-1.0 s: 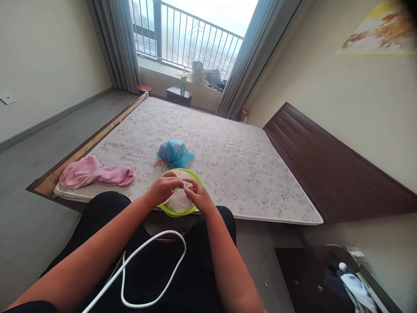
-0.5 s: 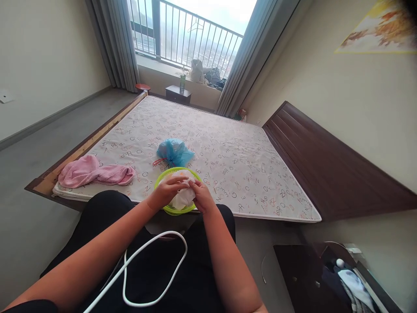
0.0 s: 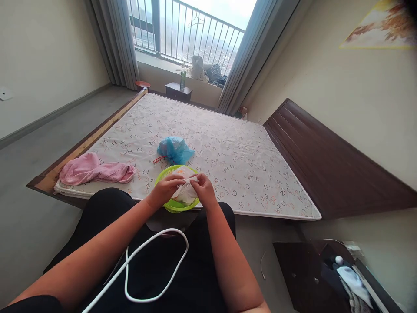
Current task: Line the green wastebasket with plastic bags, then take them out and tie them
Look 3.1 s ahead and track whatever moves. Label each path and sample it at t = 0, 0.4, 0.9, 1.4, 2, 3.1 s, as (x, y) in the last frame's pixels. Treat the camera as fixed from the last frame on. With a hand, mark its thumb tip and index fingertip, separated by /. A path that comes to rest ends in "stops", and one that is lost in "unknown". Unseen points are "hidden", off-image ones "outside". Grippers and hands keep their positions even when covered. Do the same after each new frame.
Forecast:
left hand: (181, 185)/(186, 185) (185, 184)/(185, 184) (184, 185)/(185, 185) (181, 190)/(187, 191) (184, 191)/(190, 191) (157, 174)/(158, 174)
right hand: (190, 180)/(194, 181) (192, 181)/(193, 179) (182, 189)/(187, 186) (188, 189)/(186, 192) (188, 188)/(184, 186) (221, 181)/(226, 180)

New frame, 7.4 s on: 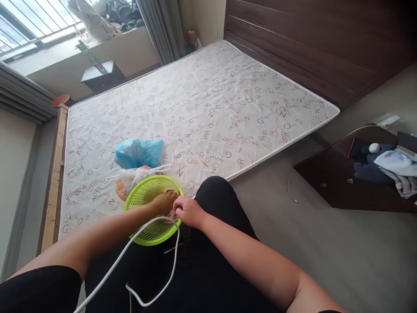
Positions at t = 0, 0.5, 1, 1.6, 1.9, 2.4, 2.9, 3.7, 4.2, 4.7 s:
green plastic wastebasket: (154, 210) (158, 205) (177, 182) (184, 166) stops
white plastic bag with orange print: (134, 181) (134, 181) (128, 192) (118, 226) (145, 256) (138, 242) (138, 245) (143, 252) (162, 238) (120, 244)
black bundle: hidden hidden hidden hidden hidden hidden hidden hidden (149, 168) (136, 177)
right hand: (178, 210)/(175, 214) (180, 211)/(177, 215) (193, 195)/(191, 195) (151, 223)/(151, 205) (156, 222)/(156, 220) (171, 217)/(169, 206) (195, 199)/(195, 189) unknown

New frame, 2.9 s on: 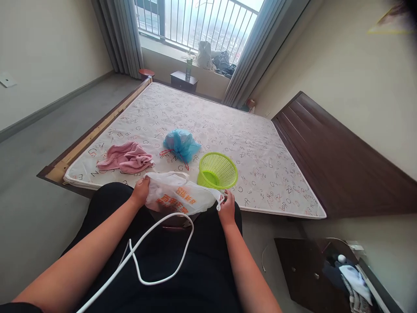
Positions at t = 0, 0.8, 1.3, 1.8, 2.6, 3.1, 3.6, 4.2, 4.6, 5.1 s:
white plastic bag with orange print: (179, 195) (178, 202) (175, 207) (161, 187) (149, 166) stops
blue drawstring plastic bag: (180, 145) (180, 145) (180, 145) (180, 145) (180, 145) (187, 138) (194, 130) (161, 213) (190, 195) (181, 200)
black bundle: hidden hidden (193, 155) (170, 154) stops
left hand: (151, 174)/(154, 179) (167, 182)/(173, 190) (169, 200)/(166, 205) (152, 169)/(154, 174) (167, 167)/(164, 164) (192, 127)/(192, 127) (186, 112)/(177, 109) (170, 186)/(175, 185) (161, 179)/(161, 177) (182, 194)/(186, 190)

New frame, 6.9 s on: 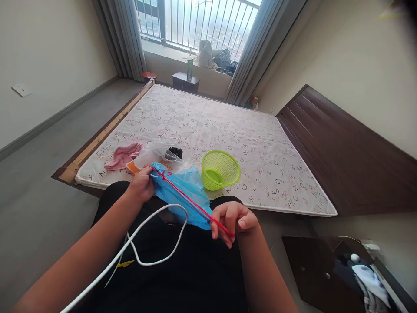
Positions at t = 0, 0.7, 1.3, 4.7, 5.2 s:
blue drawstring plastic bag: (184, 196) (183, 202) (182, 205) (171, 177) (170, 172)
right hand: (242, 218)/(235, 234) (239, 191)/(239, 186) (181, 197)/(190, 175) (187, 185)/(187, 184) (187, 173)/(187, 173)

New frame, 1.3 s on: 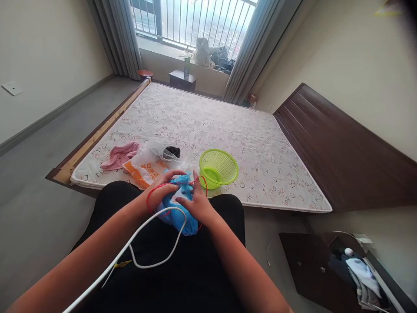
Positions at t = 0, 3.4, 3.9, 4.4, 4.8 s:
blue drawstring plastic bag: (180, 204) (170, 177) (168, 171) (169, 150) (173, 170)
right hand: (179, 196)/(188, 174) (186, 184)/(186, 183) (185, 172)/(185, 172) (158, 177)/(158, 175) (174, 195)/(175, 196)

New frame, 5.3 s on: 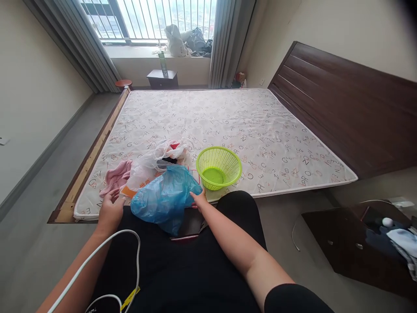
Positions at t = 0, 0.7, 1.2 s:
blue drawstring plastic bag: (166, 199) (176, 211) (195, 207)
right hand: (191, 190)/(195, 191) (192, 224)/(185, 218) (226, 164)/(221, 157)

